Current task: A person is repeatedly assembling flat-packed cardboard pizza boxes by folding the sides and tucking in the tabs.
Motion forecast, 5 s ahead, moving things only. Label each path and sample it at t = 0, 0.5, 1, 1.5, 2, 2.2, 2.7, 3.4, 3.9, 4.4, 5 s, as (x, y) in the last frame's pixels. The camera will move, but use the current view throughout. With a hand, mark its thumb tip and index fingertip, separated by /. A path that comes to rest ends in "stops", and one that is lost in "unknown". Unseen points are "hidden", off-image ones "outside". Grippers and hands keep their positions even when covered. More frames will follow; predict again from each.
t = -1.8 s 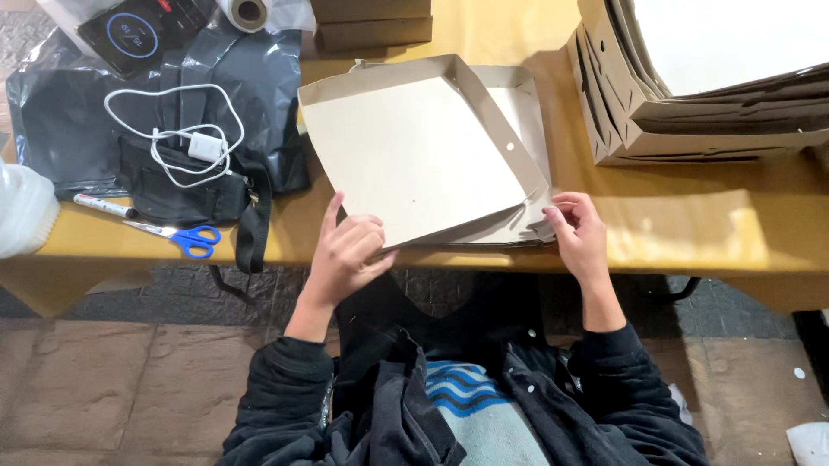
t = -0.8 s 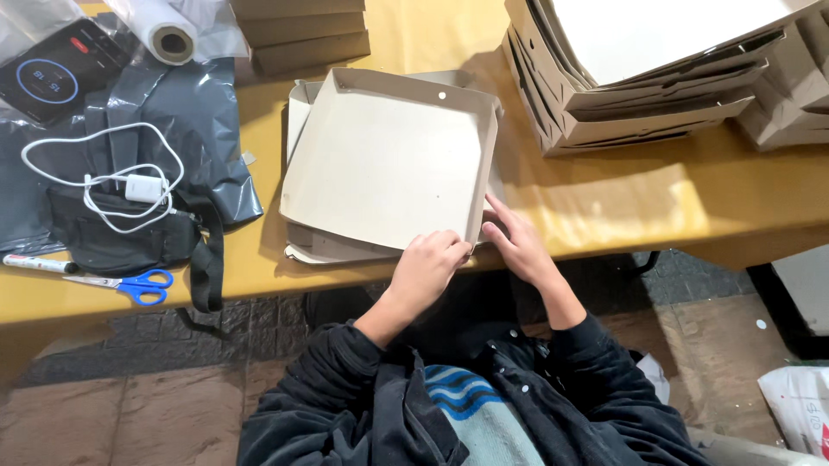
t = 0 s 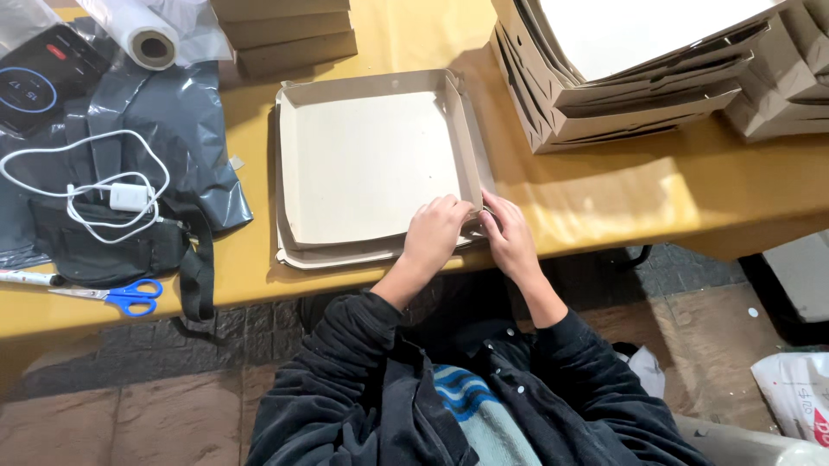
brown cardboard pizza box tray with white inside: (376, 162) (380, 163) (378, 163) (373, 167) (379, 166) (377, 165) (373, 171) (377, 170) (379, 169) (394, 166) (402, 167)
left hand: (465, 217)/(470, 211) (469, 213)/(468, 207) (350, 211)/(352, 205) (282, 221)/(285, 226) (313, 220)/(307, 219) (310, 218)/(303, 218) (295, 221)/(290, 224) (334, 247)/(296, 219) (335, 246)/(299, 217) (356, 249)/(327, 223) (444, 239)/(436, 215)
right hand: (481, 215)/(481, 190) (493, 211)/(489, 186) (439, 228)/(432, 208) (328, 263)/(316, 247) (332, 250)/(316, 248) (332, 258)/(317, 254) (387, 256)/(374, 239) (444, 240)/(442, 212) (450, 239)/(450, 211) (482, 227)/(484, 202) (604, 134)/(607, 118)

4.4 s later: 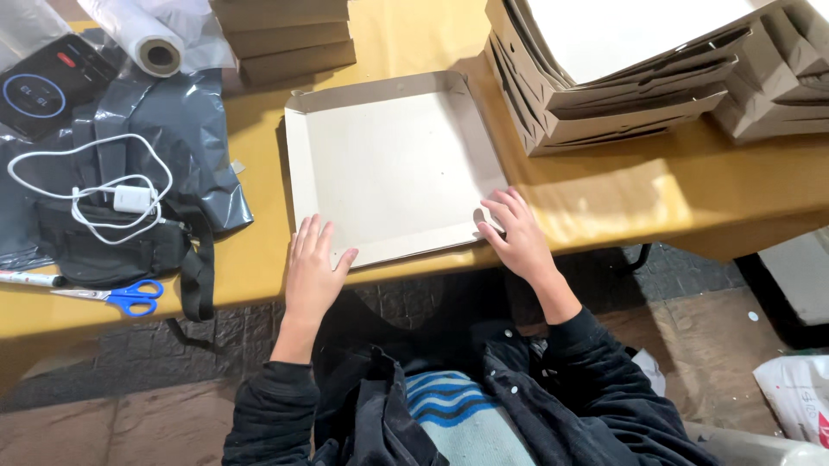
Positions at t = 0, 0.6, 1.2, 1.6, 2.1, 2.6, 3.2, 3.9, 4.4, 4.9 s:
brown cardboard pizza box tray with white inside: (635, 34) (635, 34) (629, 26) (637, 14) (656, 15) (500, 56) (411, 143) (403, 165) (401, 158) (405, 167)
left hand: (356, 249)/(328, 224) (442, 238)/(434, 215) (470, 244)/(464, 229) (468, 244)/(462, 230) (465, 241)/(460, 226) (427, 234)/(410, 201) (375, 242)/(346, 202) (352, 265)/(341, 258) (353, 252)/(347, 233) (391, 250)/(390, 233)
right hand: (479, 227)/(481, 203) (595, 135)/(597, 119) (650, 66)/(641, 62) (680, 19)/(670, 28) (653, 36)/(673, 26) (534, 132)/(546, 120) (432, 237)/(432, 206) (406, 273)/(397, 237) (485, 215)/(487, 202) (494, 228)/(488, 224)

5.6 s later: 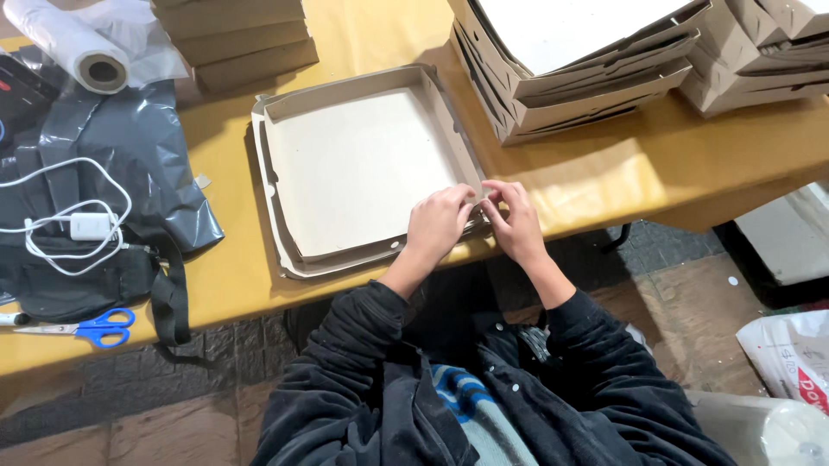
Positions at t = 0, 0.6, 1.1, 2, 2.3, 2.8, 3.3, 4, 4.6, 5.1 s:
brown cardboard pizza box tray with white inside: (369, 166) (368, 167) (362, 170) (367, 166) (367, 175) (361, 179) (356, 170) (367, 175) (363, 184) (374, 164)
left hand: (471, 209)/(474, 196) (461, 209)/(465, 189) (339, 218)/(343, 207) (303, 230)/(312, 227) (279, 222)/(299, 212) (264, 233)/(273, 231) (294, 257)/(280, 254) (398, 291)/(391, 273) (439, 280)/(436, 273) (475, 222)/(474, 216)
right hand: (480, 202)/(482, 182) (491, 194)/(491, 179) (420, 209)/(418, 196) (328, 261)/(325, 260) (343, 272)/(335, 275) (429, 260)/(426, 265) (479, 204)/(475, 187) (465, 213)/(464, 195) (465, 214)/(466, 196) (483, 201)/(479, 178)

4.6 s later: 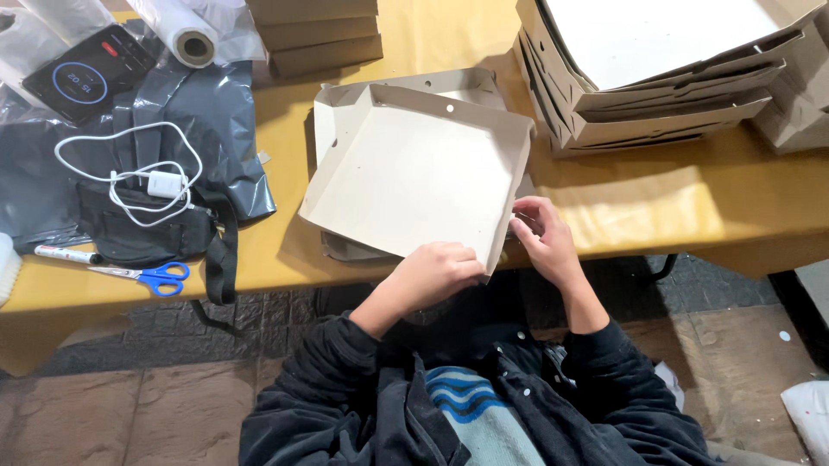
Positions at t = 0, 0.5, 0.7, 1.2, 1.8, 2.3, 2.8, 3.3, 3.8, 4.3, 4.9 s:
brown cardboard pizza box tray with white inside: (418, 179) (431, 160) (435, 155) (428, 149) (423, 158) (420, 160) (415, 163) (416, 164) stops
left hand: (479, 282)/(477, 275) (523, 230)/(522, 224) (523, 220)/(529, 215) (524, 201)/(527, 190) (427, 205)/(429, 196) (333, 226)/(346, 228) (351, 225)/(360, 229) (358, 223)/(352, 213) (387, 244)/(375, 215) (395, 264)/(368, 213) (397, 265)/(375, 218)
right hand: (514, 221)/(517, 203) (534, 210)/(533, 187) (544, 200)/(546, 180) (541, 192)/(544, 175) (526, 197)/(535, 178) (418, 235)/(413, 220) (374, 261)/(368, 247) (398, 269)/(388, 246) (455, 240)/(449, 220) (480, 236)/(483, 208) (493, 241)/(492, 211)

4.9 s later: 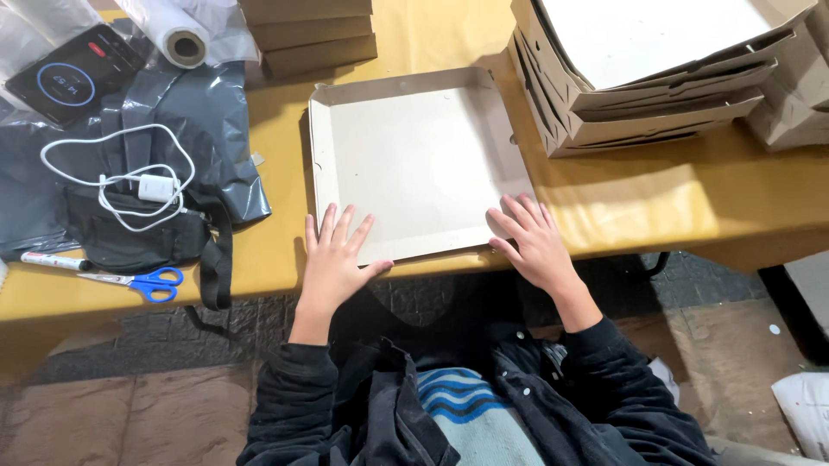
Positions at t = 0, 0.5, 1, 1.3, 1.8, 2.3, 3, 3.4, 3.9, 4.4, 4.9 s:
brown cardboard pizza box tray with white inside: (658, 38) (658, 38) (658, 38) (658, 38) (639, 35) (655, 18) (514, 56) (433, 152) (418, 166) stops
left hand: (394, 266)/(372, 219) (459, 247)/(452, 230) (493, 240)/(488, 229) (490, 240)/(489, 229) (488, 242)/(489, 229) (489, 246)/(488, 229) (422, 228)/(418, 212) (392, 241)/(367, 208) (387, 254)/(384, 249) (466, 241)/(462, 237) (506, 222)/(508, 209)
right hand: (489, 241)/(488, 211) (549, 196)/(554, 174) (650, 99)/(662, 75) (657, 74)/(662, 52) (670, 61)/(658, 70) (694, 28)/(698, 7) (583, 113)/(599, 86) (547, 154)/(537, 156) (521, 184)/(504, 173) (523, 213)/(517, 183) (516, 212)/(517, 185)

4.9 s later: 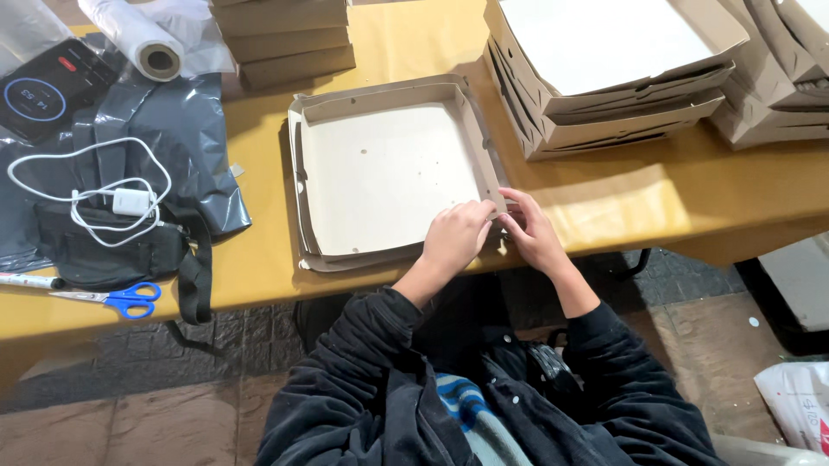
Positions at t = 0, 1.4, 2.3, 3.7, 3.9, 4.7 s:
left hand: (490, 225)/(491, 213) (310, 230)/(327, 226) (326, 235)/(337, 240) (316, 223)/(314, 220) (314, 231)/(305, 231) (305, 248)/(322, 251)
right hand: (499, 215)/(499, 188) (367, 253)/(356, 235) (339, 262)/(338, 257) (415, 285)/(402, 291) (454, 262)/(450, 264) (511, 211)/(496, 201)

